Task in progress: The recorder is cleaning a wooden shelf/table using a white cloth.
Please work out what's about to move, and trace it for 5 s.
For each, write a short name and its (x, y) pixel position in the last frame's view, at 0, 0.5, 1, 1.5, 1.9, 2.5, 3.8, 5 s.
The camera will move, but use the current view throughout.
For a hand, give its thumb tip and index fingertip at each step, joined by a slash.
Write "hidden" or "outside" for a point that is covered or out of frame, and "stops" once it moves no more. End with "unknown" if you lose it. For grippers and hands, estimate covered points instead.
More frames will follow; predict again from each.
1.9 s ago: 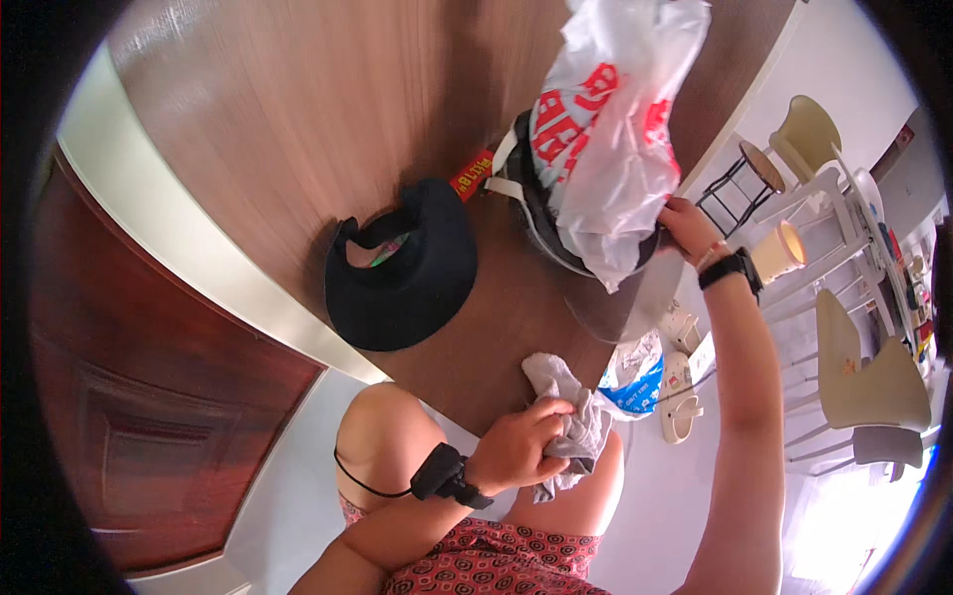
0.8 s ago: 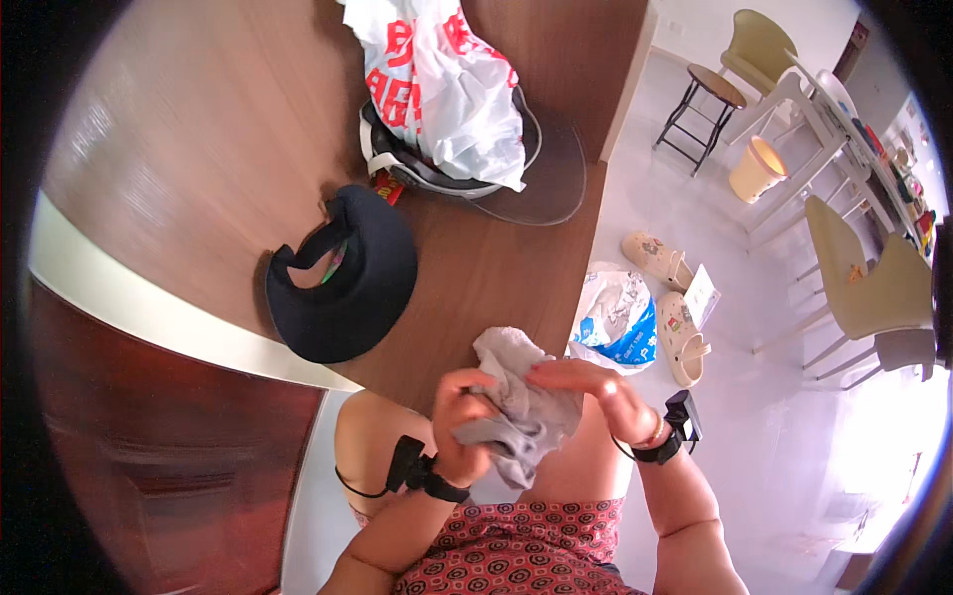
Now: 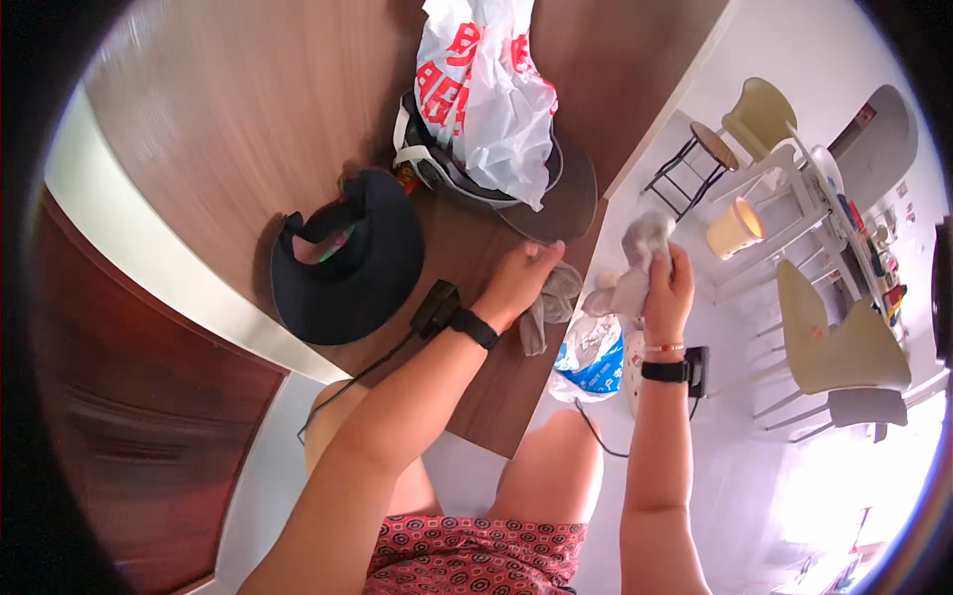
white cleaning cloth: (636, 268) (559, 244) (577, 232) (586, 176) (570, 237) (499, 218) (588, 133) (589, 199)
grey sock: (549, 303) (555, 297) (559, 281) (559, 284) (559, 293) (560, 295) (568, 291) (566, 288)
left hand: (557, 245)/(554, 265) (553, 247)/(564, 239) stops
right hand: (654, 250)/(649, 245) (541, 232)/(522, 229) (562, 207)/(559, 183) (547, 205)/(543, 176) (542, 229)/(534, 222) (518, 209)/(503, 212) (585, 175)/(581, 165) (603, 206)/(627, 177)

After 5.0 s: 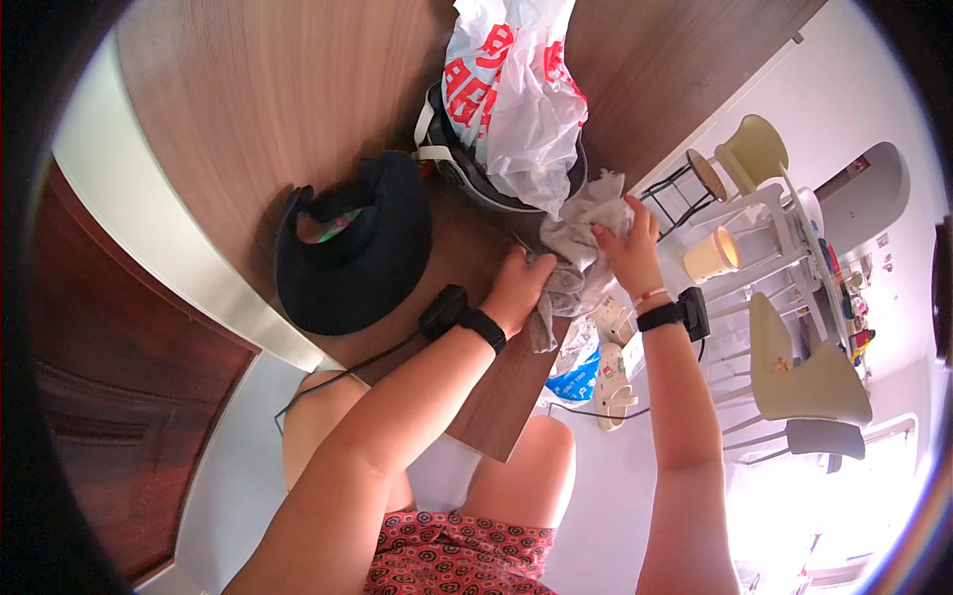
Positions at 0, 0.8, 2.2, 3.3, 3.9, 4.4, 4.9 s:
white cleaning cloth: (587, 219) (538, 246) (579, 191) (487, 223) (590, 234) (631, 272) (607, 305)
left hand: (554, 255)/(557, 250) (562, 265)/(568, 254) (545, 254)/(544, 239) (563, 266)/(554, 244) (557, 265)/(548, 237) (550, 264)/(545, 236) (542, 255)/(540, 241)
right hand: (599, 228)/(626, 203) (551, 227)/(516, 224) (582, 176)/(572, 154) (499, 207)/(480, 190) (613, 205)/(613, 202) (664, 236)/(651, 232) (551, 286)/(545, 258)

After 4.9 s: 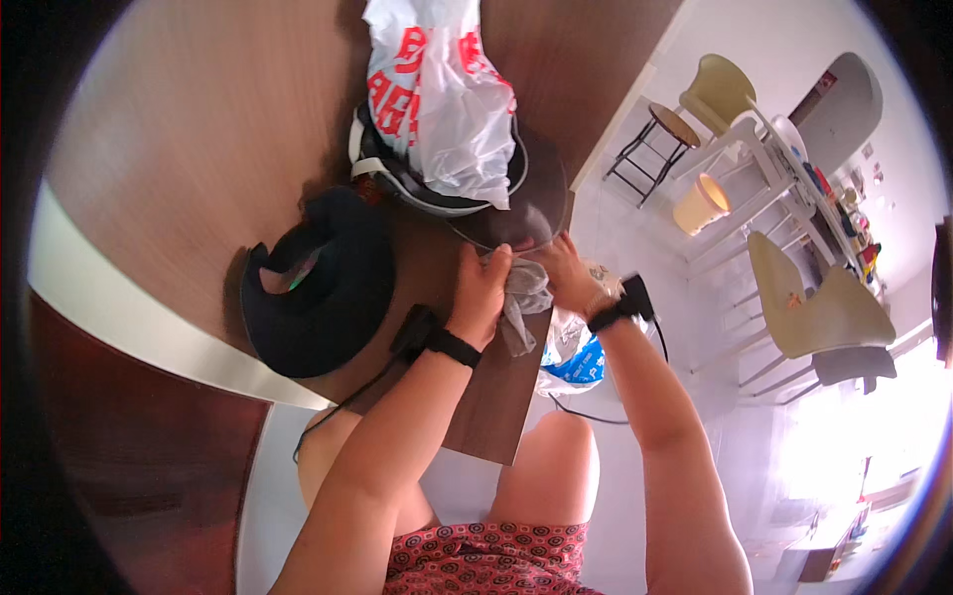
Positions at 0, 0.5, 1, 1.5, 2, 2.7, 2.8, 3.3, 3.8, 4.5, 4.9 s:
white cleaning cloth: (596, 283) (562, 203) (551, 268) outside (599, 36) (568, 178) (555, 208) (509, 352) (561, 446) (543, 243) (537, 232)
grey sock: (523, 300) (510, 310) (526, 330) (542, 364) (538, 376) (532, 387) (522, 392) (525, 292) (440, 308) stops
left hand: (511, 248)/(508, 234) (503, 247)/(511, 247) (541, 284)/(544, 282) (572, 333)/(572, 323) (570, 346)/(570, 333) (570, 346)/(565, 339) (572, 343)/(567, 336) (523, 238)/(510, 246) (489, 401)/(492, 359) (532, 442)/(524, 385) (531, 445)/(509, 389)
right hand: (535, 276)/(522, 249) (549, 206)/(565, 193) (544, 277)/(548, 257) outside (602, 65)/(598, 45) (559, 201)/(553, 181) (554, 216)/(547, 198) (539, 376)/(511, 361) (595, 465)/(556, 439) (564, 230)/(561, 219) (546, 218)/(551, 209)

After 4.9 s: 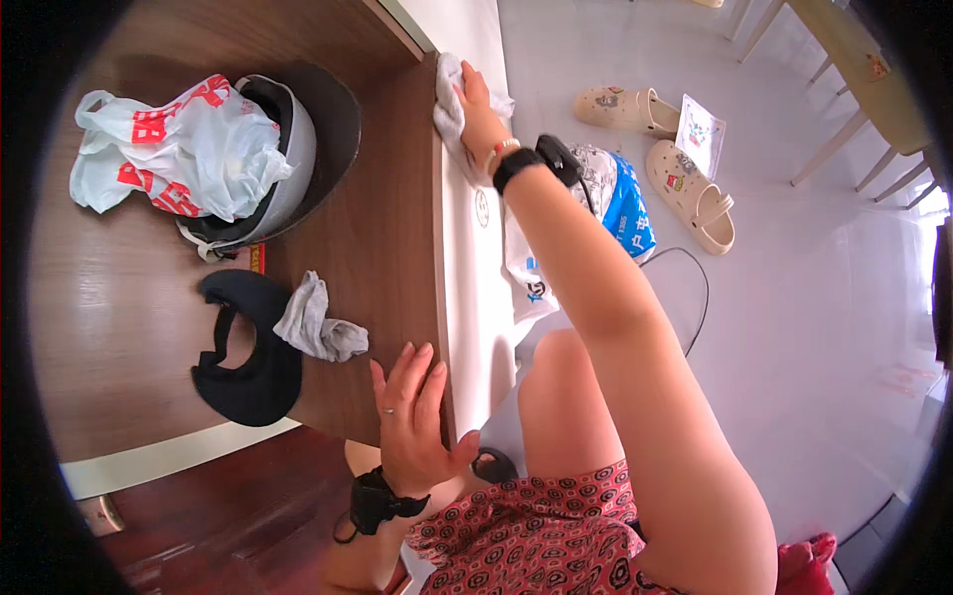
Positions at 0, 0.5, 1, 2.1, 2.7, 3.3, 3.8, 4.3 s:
white cleaning cloth: (462, 112) (417, 303) (407, 200) (411, 256) (419, 253) (432, 342) (433, 467) (435, 383)
grey sock: (316, 323) (316, 323) (316, 323) (316, 323) (316, 323) (293, 312) (289, 325) (289, 325)
left hand: (480, 432)/(437, 367) (476, 432)/(423, 372) (484, 435)/(443, 373) (474, 441)/(463, 393) (492, 462)/(461, 397) (365, 370)/(355, 334) (420, 472)/(401, 432) (424, 503)/(410, 470)
right hand: (456, 92)/(465, 74) (415, 332)/(408, 258) (392, 205)/(396, 166) (407, 339)/(367, 288) (403, 343)/(376, 289) (413, 398)/(401, 337) (457, 469)/(423, 426) (451, 440)/(418, 401)

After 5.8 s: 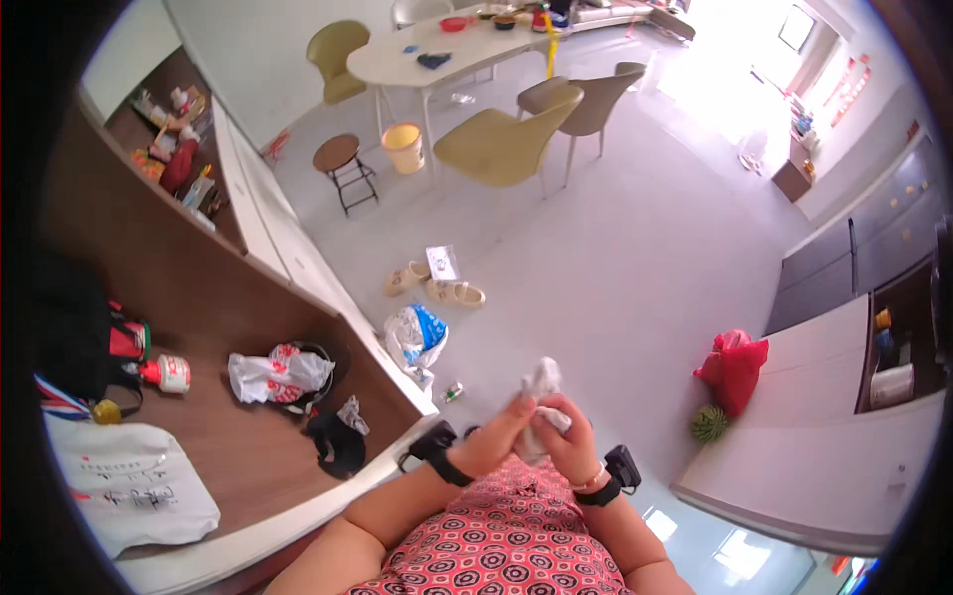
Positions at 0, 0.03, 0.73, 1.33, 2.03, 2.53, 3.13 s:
white cleaning cloth: (541, 405) (556, 408) (756, 349) (795, 282) (813, 233) (832, 207) (838, 235)
left hand: (519, 391)/(546, 386) (542, 400)/(568, 395) (758, 332)/(760, 336) (791, 267)/(796, 278) (814, 225)/(815, 231) (829, 203)/(831, 211) (843, 227)/(846, 240)
right hand: (542, 420)/(543, 399) (550, 419)/(554, 402) (765, 339)/(778, 331) (802, 265)/(804, 272) (815, 228)/(818, 233) (832, 201)/(834, 205) (835, 246)/(842, 247)

